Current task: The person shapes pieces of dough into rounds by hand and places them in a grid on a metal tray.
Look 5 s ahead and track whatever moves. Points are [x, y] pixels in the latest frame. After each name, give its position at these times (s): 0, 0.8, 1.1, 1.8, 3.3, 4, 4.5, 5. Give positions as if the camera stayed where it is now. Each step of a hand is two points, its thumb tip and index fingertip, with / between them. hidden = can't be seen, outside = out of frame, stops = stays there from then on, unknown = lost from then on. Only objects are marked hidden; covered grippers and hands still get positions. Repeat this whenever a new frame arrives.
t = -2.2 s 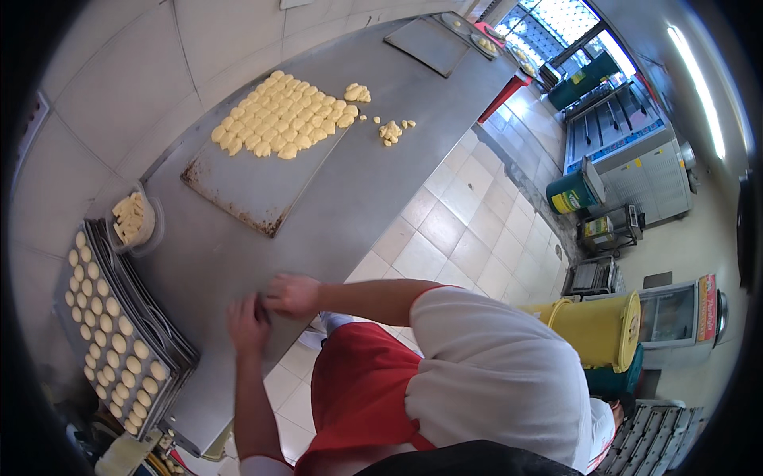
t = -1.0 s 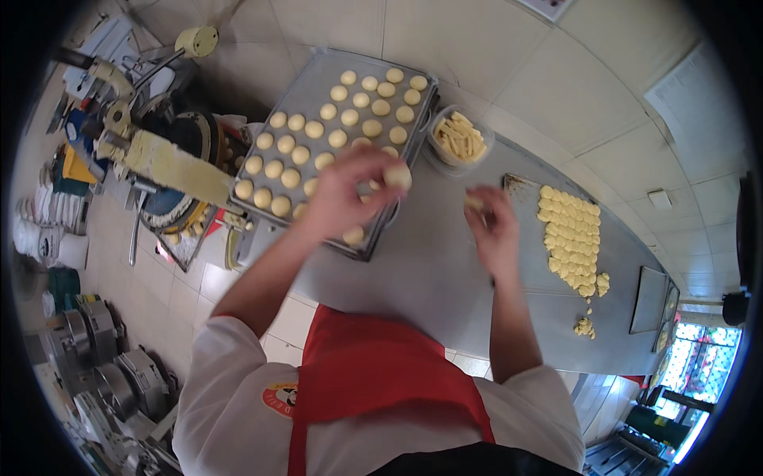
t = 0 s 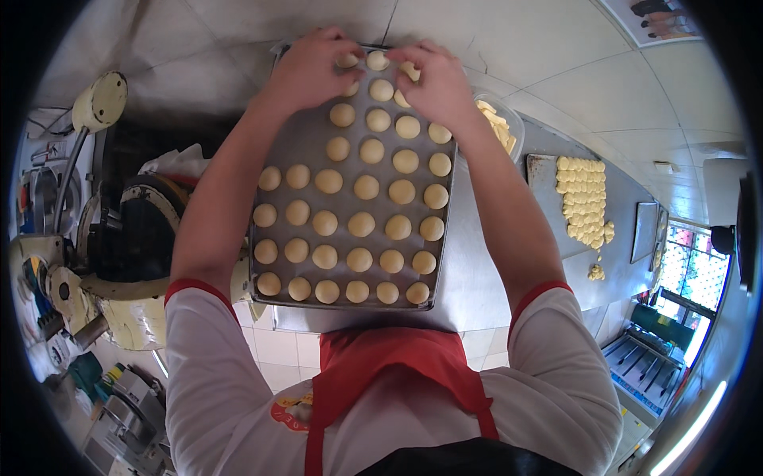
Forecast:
piece of dough: hidden hidden hidden [572, 231] [464, 268] [472, 276] stops
piece of dough: hidden hidden hidden hidden hidden [561, 298] [499, 289] [403, 311]
left hand: [357, 71]/[354, 55] [347, 112]/[352, 94] [334, 135]/[333, 120] [488, 304]/[477, 279] [468, 284]/[466, 263] [553, 300]/[561, 285] [508, 297]/[492, 291] [412, 308]/[404, 298]
right hand: [390, 76]/[389, 57] [387, 116]/[379, 105] [375, 148]/[374, 133] [556, 241]/[565, 232] [602, 276]/[604, 272] [563, 307]/[565, 300] [594, 385]/[599, 380] [508, 271]/[513, 259]

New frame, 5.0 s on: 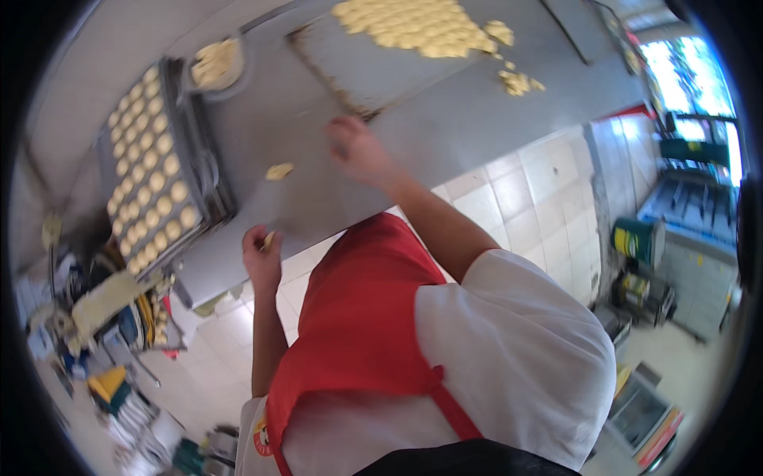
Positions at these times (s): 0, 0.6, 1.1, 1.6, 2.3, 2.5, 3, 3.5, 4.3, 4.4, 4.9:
piece of dough: [280, 171] hidden hidden hidden [368, 165] [295, 141] [117, 163] [116, 164] hidden hidden hidden
piece of dough: [267, 240] hidden hidden hidden [285, 193] [215, 207] [113, 171] [107, 174] hidden hidden hidden
left hand: [277, 233]/[266, 228] [313, 186]/[311, 173] [294, 177]/[294, 168] [286, 181]/[287, 172] [292, 198]/[277, 192] [225, 209]/[212, 198] [117, 173]/[113, 162] [104, 178]/[95, 163] [318, 124]/[310, 100] [378, 104]/[376, 73] [427, 115]/[419, 109]
right hand: [347, 138]/[344, 123] [346, 189]/[333, 185] [330, 172]/[325, 165] [344, 165]/[338, 156] [364, 169]/[356, 159] [303, 147]/[292, 138] [124, 165]/[115, 158] [126, 142]/[119, 135] [450, 61]/[454, 52] [454, 65]/[457, 55] [426, 106]/[423, 99]

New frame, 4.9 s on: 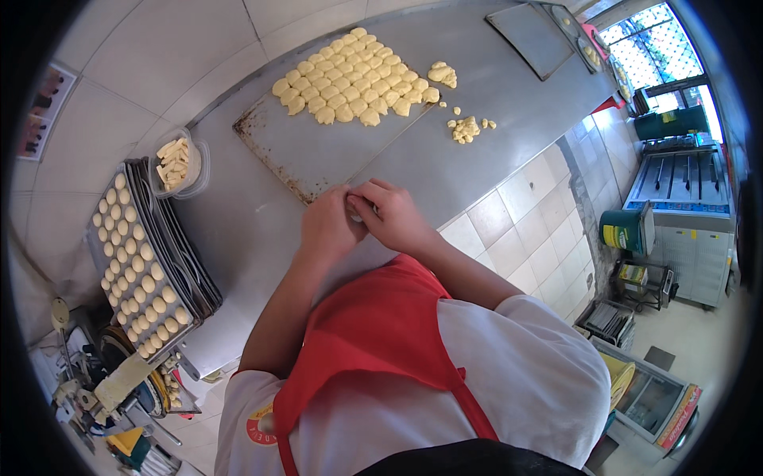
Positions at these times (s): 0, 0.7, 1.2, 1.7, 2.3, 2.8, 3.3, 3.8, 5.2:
piece of dough: hidden hidden [241, 259] [241, 259] [243, 248] [275, 291] hidden hidden [252, 292]
piece of dough: hidden hidden [364, 143] [343, 239] [479, 103] [283, 280] hidden hidden hidden
left hand: [361, 205]/[354, 200] [262, 249]/[249, 240] [300, 235]/[281, 211] [349, 238]/[341, 233] [268, 243]/[242, 238] [287, 282]/[269, 282] [259, 272]/[256, 265] [258, 276]/[257, 266] [260, 285]/[249, 278]
right hand: [355, 204]/[352, 196] [475, 120]/[479, 113] [358, 154]/[358, 139] [340, 249]/[338, 240] [466, 125]/[482, 116] [292, 270]/[291, 265] [296, 258]/[291, 253] [309, 249]/[303, 242] [317, 255]/[314, 248]

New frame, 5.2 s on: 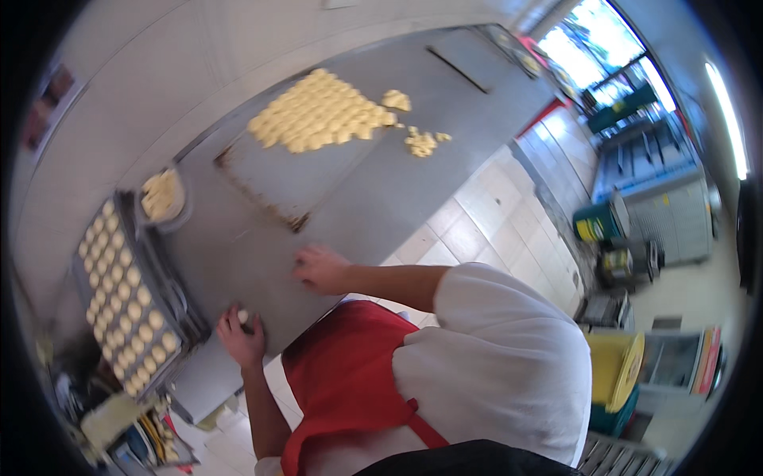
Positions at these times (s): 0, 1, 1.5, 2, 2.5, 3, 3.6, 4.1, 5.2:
piece of dough: [243, 317] [86, 280] stops
piece of dough: hidden hidden hidden [284, 129] [297, 227] [242, 269] [233, 274] [233, 274] [237, 348]
left hand: [251, 309]/[240, 302] [91, 280]/[84, 266] [80, 292]/[68, 272] [165, 258]/[155, 232] [302, 240]/[297, 231] [262, 269]/[246, 269] [267, 238]/[254, 217] [288, 225]/[281, 219] [245, 344]/[235, 337]
right hand: [308, 277]/[305, 271] [97, 269]/[89, 266] [109, 248]/[100, 236] [289, 140]/[296, 129] [297, 234]/[294, 226] [442, 148]/[444, 131] [282, 139]/[282, 133] [276, 225]/[279, 221] [258, 286]/[252, 277]

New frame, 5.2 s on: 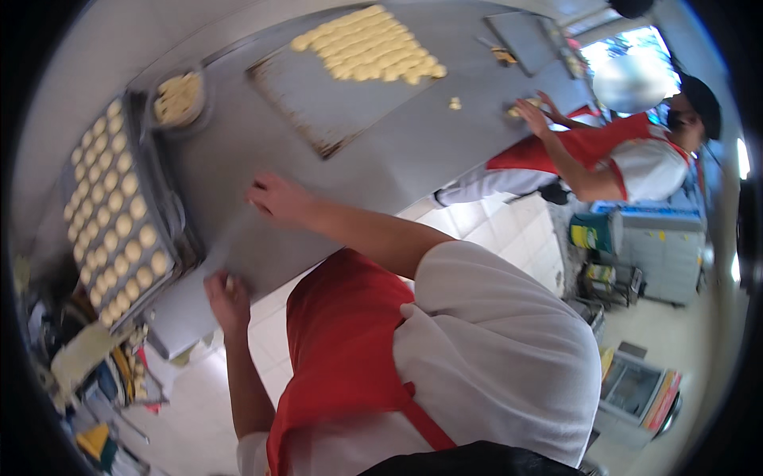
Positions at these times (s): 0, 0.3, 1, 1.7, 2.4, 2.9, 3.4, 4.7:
piece of dough: [229, 283] hidden hidden hidden [250, 234] [73, 215] [80, 187] hidden
piece of dough: hidden hidden hidden hidden [328, 200] [74, 193] [67, 189] hidden
left hand: [238, 279]/[228, 271] [257, 224]/[252, 215] [250, 244]/[248, 235] [249, 216]/[249, 209] [256, 238]/[243, 232] [75, 223]/[62, 218] [76, 196]/[73, 186] [296, 137]/[291, 113]
right hand: [260, 215]/[255, 204] [290, 235]/[283, 227] [314, 213]/[304, 203] [297, 221]/[286, 213] [332, 203]/[324, 197] [104, 177]/[92, 163] [83, 183]/[78, 181] [290, 132]/[280, 122]

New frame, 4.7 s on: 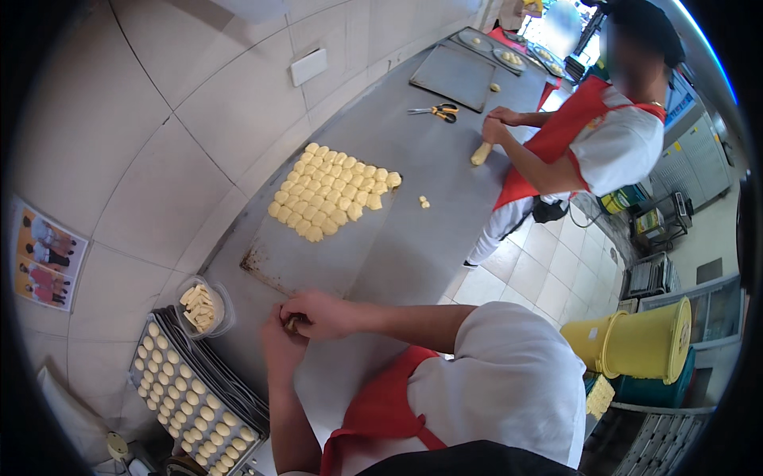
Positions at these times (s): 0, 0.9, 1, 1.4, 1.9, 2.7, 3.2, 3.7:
piece of dough: [293, 321] [289, 365] hidden hidden hidden [292, 373] stops
piece of dough: hidden hidden hidden hidden [354, 230] [370, 334] [337, 355] hidden
left hand: [304, 323]/[290, 305] [297, 352]/[290, 352] [293, 357]/[286, 354] [306, 364]/[295, 353] [315, 347]/[292, 330] [357, 332]/[354, 324] [329, 360]/[321, 343] [359, 342]/[351, 334]
right hand: [296, 327]/[285, 321] [385, 313]/[382, 307] [455, 236]/[450, 235] [407, 221]/[404, 203] [354, 241]/[353, 228] [359, 325]/[355, 312] [350, 364]/[338, 352] [354, 353]/[350, 347]

